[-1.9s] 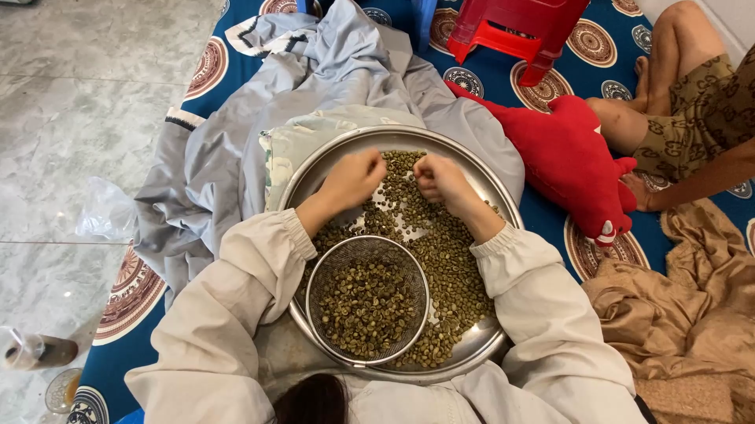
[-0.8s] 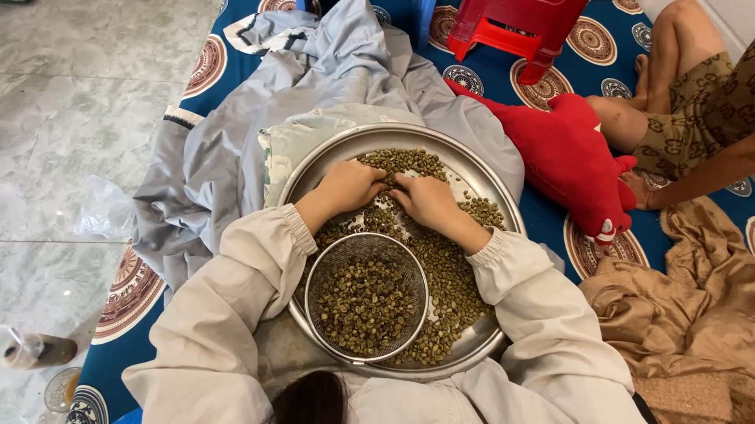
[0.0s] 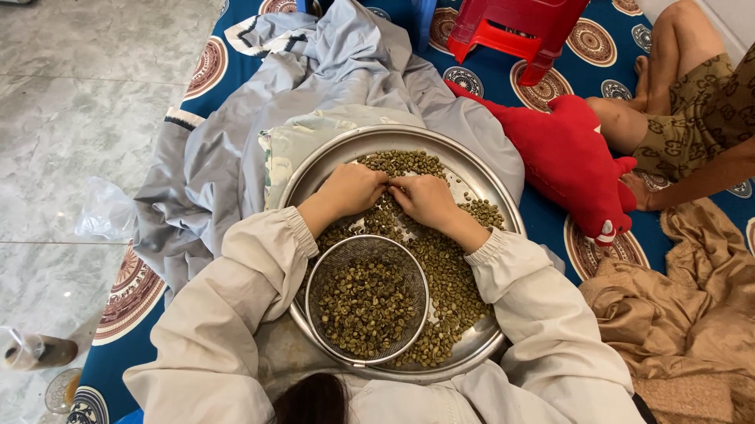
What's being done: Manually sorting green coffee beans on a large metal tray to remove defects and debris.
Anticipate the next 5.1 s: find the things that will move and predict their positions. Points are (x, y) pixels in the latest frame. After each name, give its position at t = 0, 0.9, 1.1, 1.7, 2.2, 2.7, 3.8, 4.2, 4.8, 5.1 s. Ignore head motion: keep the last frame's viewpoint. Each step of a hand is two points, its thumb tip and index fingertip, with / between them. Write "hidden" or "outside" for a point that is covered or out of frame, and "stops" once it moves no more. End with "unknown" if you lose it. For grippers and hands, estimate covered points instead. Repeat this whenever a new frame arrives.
left hand: (379, 188)/(382, 182) (383, 183)/(382, 180) (383, 170)/(379, 171) (380, 150)/(373, 175) (373, 155)/(391, 149) (378, 182)/(382, 178) (376, 187)/(378, 185) (376, 186)/(376, 185) (379, 181)/(376, 181) (380, 175)/(375, 175)
right hand: (395, 190)/(392, 185) (401, 181)/(396, 182) (417, 166)/(413, 171) (420, 168)/(413, 175) (399, 191)/(406, 179) (399, 187)/(398, 181) (396, 188)/(394, 184) (395, 190)/(391, 184) (401, 181)/(399, 179) (402, 168)/(398, 180)

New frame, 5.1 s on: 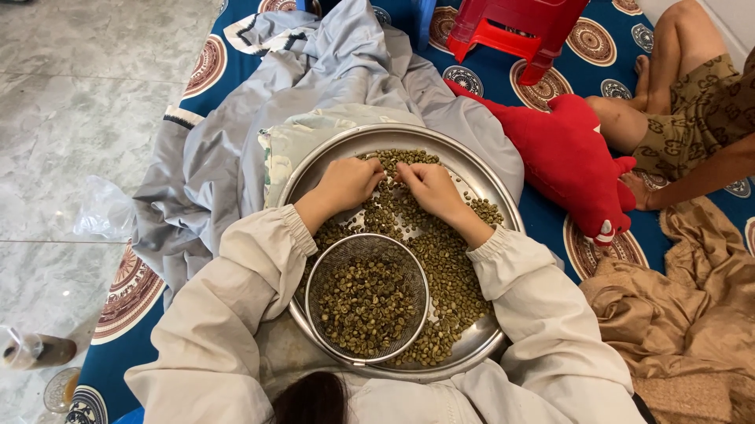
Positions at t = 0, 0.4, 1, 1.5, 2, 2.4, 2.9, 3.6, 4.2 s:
left hand: (380, 174)/(375, 174) (370, 152)/(354, 162) (378, 168)/(381, 177) (374, 172)/(367, 176) (370, 182)/(369, 179) (375, 178)/(359, 185) (367, 185)/(348, 188) (377, 187)/(365, 176) (376, 187)/(374, 180)
right hand: (401, 168)/(397, 180) (413, 161)/(397, 157) (374, 218)/(372, 201) (392, 188)/(390, 183) (411, 155)/(408, 175) (420, 172)/(413, 173) (371, 231)/(372, 198) (394, 184)/(397, 178) (425, 167)/(418, 168)

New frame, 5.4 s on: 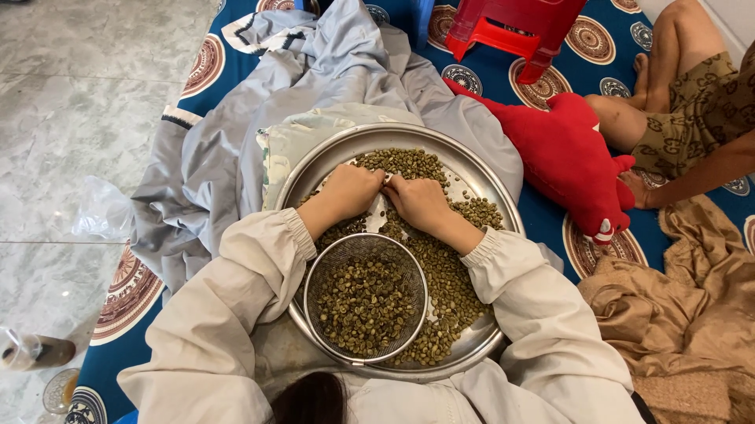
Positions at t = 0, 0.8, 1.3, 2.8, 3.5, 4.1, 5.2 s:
left hand: (374, 185)/(371, 182) (377, 156)/(370, 159) (359, 150)/(357, 155) (379, 187)/(377, 184) (379, 187)/(377, 183) (385, 179)/(379, 177) (373, 176)/(377, 178)
right hand: (390, 190)/(394, 187) (409, 158)/(410, 166) (422, 156)/(411, 152) (391, 190)/(388, 183) (391, 192)/(389, 183) (392, 187)/(387, 185) (403, 165)/(403, 188)

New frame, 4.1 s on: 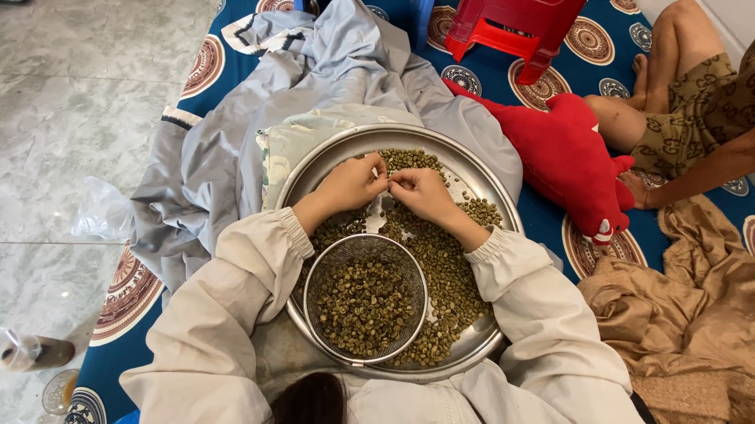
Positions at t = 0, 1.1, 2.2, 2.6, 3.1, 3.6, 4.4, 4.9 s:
handful of green coffee beans: hidden hidden hidden hidden hidden (409, 193) (424, 188) hidden
left hand: (385, 179)/(379, 177) (373, 176)/(377, 178) (377, 188)/(375, 185) (375, 187)/(374, 181) (376, 181)/(375, 176) (399, 186)/(402, 182) (376, 152)/(378, 153) (367, 158)/(350, 188)
right hand: (392, 187)/(387, 185) (403, 164)/(403, 188) (392, 189)/(387, 183) (392, 188)/(388, 180) (397, 173)/(394, 174) (401, 172)/(391, 190) (408, 161)/(396, 164) (394, 175)/(392, 191)

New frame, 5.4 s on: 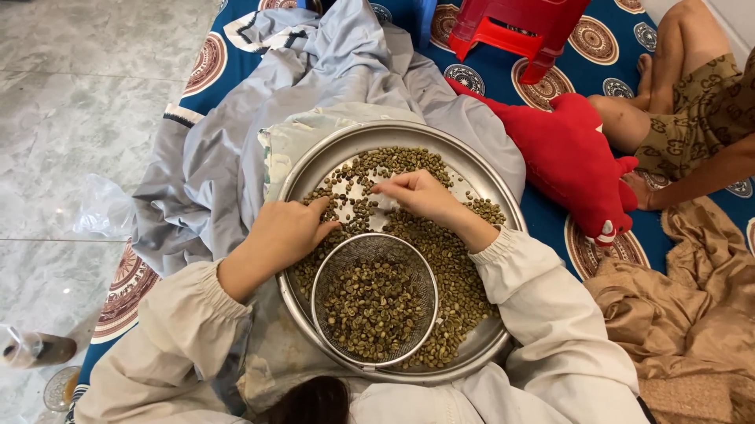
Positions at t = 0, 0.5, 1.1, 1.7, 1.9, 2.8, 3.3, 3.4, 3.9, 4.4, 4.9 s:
left hand: (332, 222)/(321, 201) (336, 222)/(337, 213) (360, 196)/(356, 191) (366, 182)/(360, 174) (365, 178)/(358, 172) (364, 174)/(356, 171) (357, 171)/(352, 166) (358, 174)/(351, 173) (355, 164)/(353, 169) (355, 170)/(354, 175) (354, 171)/(350, 179)
right hand: (381, 184)/(370, 191) (362, 213)/(359, 192) (375, 191)/(372, 184) (386, 181)/(379, 186) (392, 170)/(387, 178) (407, 170)/(399, 172) (397, 168)/(394, 187) (403, 161)/(406, 182) (391, 178)/(383, 195) (368, 217)/(399, 222) (380, 190)/(400, 198)

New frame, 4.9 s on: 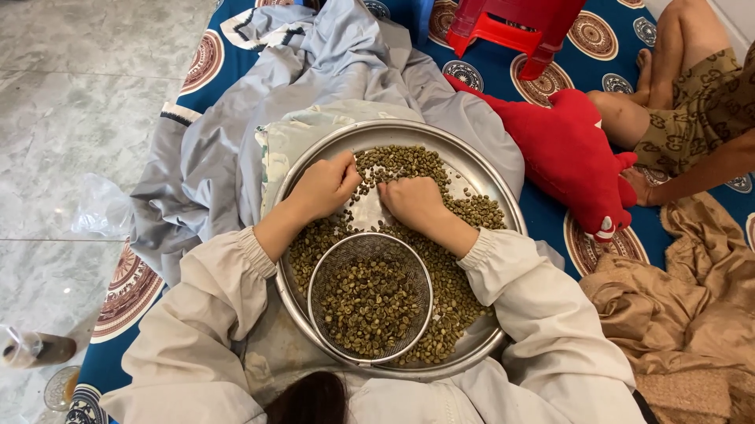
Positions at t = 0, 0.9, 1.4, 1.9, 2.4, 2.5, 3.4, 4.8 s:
left hand: (352, 171)/(349, 178) (357, 172)/(351, 174) (355, 174)/(352, 181) (390, 316)/(405, 311) (368, 153)/(376, 148) (351, 164)/(350, 164) (357, 188)/(355, 178) (365, 184)/(369, 175)
right hand: (379, 189)/(399, 197) (396, 169)/(399, 197) (391, 320)/(366, 308) (401, 195)/(394, 190) (396, 193)/(393, 188) (395, 190)/(392, 187) (367, 195)/(365, 181) (377, 192)/(380, 188)

